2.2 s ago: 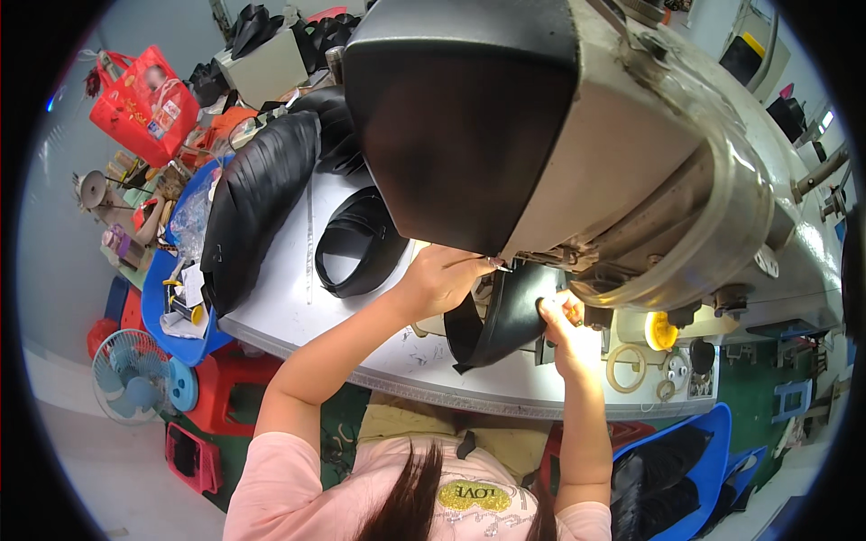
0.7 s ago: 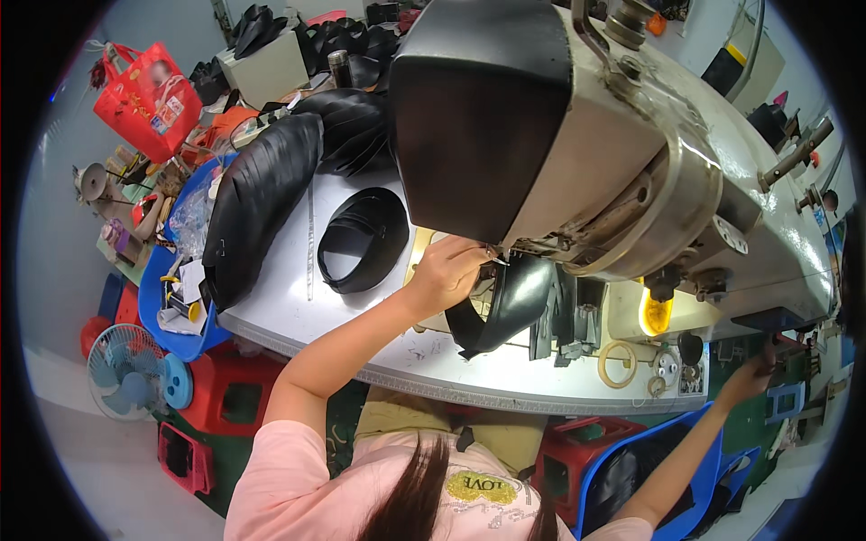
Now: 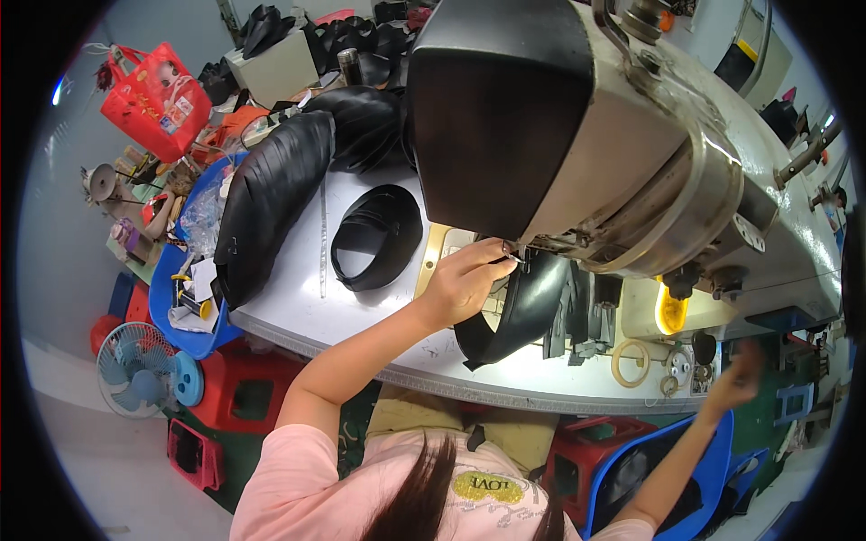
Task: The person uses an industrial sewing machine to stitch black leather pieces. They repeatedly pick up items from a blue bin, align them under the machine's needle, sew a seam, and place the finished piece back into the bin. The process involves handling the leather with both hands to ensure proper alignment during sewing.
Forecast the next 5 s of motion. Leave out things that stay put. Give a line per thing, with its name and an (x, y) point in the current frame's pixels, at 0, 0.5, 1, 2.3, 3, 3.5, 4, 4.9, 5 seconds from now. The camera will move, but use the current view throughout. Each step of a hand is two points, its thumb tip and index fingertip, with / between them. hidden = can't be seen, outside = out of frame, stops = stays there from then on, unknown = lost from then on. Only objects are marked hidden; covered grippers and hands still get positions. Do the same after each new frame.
black leather shoe upper: (517, 311) (519, 311) (518, 307) (357, 308) (376, 229) stops
black leather shoe upper: hidden hidden hidden hidden (246, 250) (229, 250) (407, 310) (488, 333) (488, 333)
black leather strap: hidden hidden hidden hidden hidden (549, 325) (552, 327) (484, 399) (484, 400)
small thread snips: hidden hidden hidden (539, 322) (583, 346) (557, 323) (567, 335) (515, 386) (515, 386)
left hand: (492, 269)/(509, 263) (493, 271)/(510, 266) (495, 267)/(506, 265) (351, 278)/(354, 274) (208, 267)/(198, 264) (203, 278)/(206, 265) (370, 338)/(366, 321) (488, 353)/(490, 348) (487, 354)/(490, 346)
right hand: (752, 354)/(753, 341) (819, 323)/(815, 322) (782, 354)/(777, 347) (526, 322)/(538, 319) (573, 339)/(576, 339) (554, 328)/(569, 317) (562, 331)/(568, 328) (489, 383)/(493, 400) (488, 384)/(493, 400)

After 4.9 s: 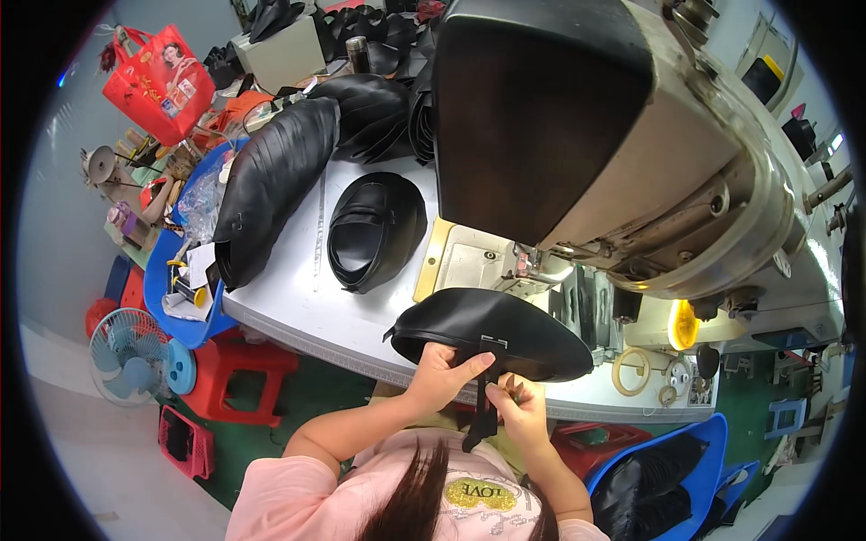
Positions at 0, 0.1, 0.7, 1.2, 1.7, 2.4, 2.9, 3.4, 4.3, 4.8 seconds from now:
black leather shoe upper: (490, 334) (489, 334) (471, 325) (479, 310) (503, 328) (490, 323) (495, 310) (498, 310) (502, 310) (497, 319)
black leather strap: (483, 403) (483, 403) (454, 378) (440, 354) (450, 325) (466, 266) (463, 255) (460, 255) (463, 255) (462, 264)
small thread snips: (516, 391) (515, 391) (550, 331) (550, 324) (577, 311) (575, 319) (575, 312) hidden hidden hidden
left hand: (490, 357)/(492, 351) (489, 357)/(492, 349) (487, 356)/(489, 345) (482, 339)/(485, 326) (506, 293)/(509, 276) (524, 243)/(526, 221) (526, 233)/(527, 213) (525, 228)/(527, 208) (526, 236)/(530, 214) (524, 249)/(533, 227)
right hand: (489, 387)/(493, 404) (488, 388)/(492, 404) (504, 358)/(512, 336) (497, 338)/(504, 309) (542, 311)/(541, 303) (537, 312)/(561, 301) (541, 299)/(546, 305) unknown

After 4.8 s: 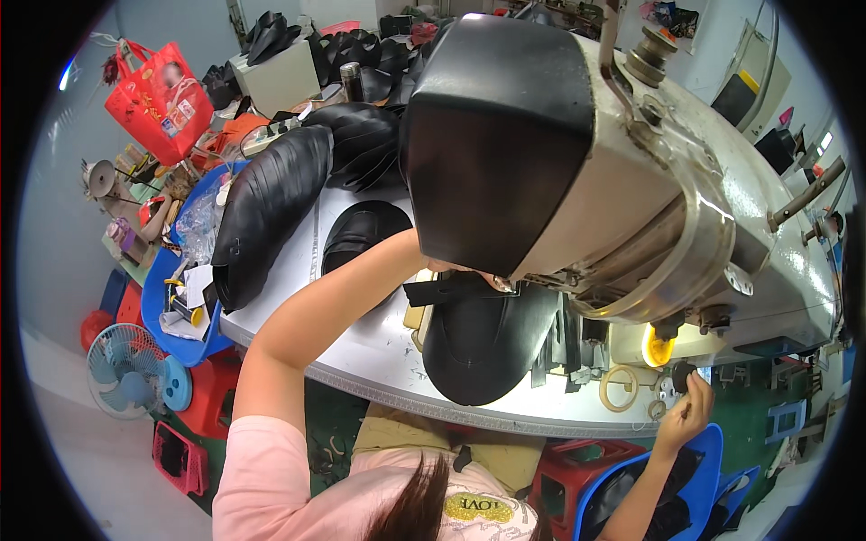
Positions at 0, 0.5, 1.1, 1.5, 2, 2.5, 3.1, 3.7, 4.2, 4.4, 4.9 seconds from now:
black leather shoe upper: (484, 341) (489, 341) (499, 335) (451, 342) (429, 355) (464, 357) (441, 332) (446, 334) (462, 342) (462, 342) (469, 341)
black leather strap: (448, 289) (453, 293) (457, 287) (433, 389) (441, 395) (448, 400) (434, 374) (434, 377) (451, 386) (454, 387) (461, 385)
small thread snips: hidden hidden hidden hidden (469, 391) (560, 352) (508, 386) (502, 390) hidden hidden hidden
left hand: (507, 274)/(516, 253) (503, 296)/(521, 276) (506, 263)/(514, 242) (442, 377)/(459, 348) (427, 394)/(413, 390) (437, 389)/(446, 378) (404, 355)/(436, 350) (404, 355)/(440, 349) (416, 361)/(450, 356) (430, 375)/(451, 359) (451, 380)/(464, 364)
right hand: (692, 392)/(691, 378) (823, 331)/(820, 331) (803, 382)/(807, 378) (551, 375)/(540, 369) (475, 398)/(479, 392) (525, 353)/(532, 346) (477, 383)/(481, 389) (466, 391)/(475, 393) (480, 399)/(485, 358) (485, 401)/(494, 355) (493, 399)/(502, 355)

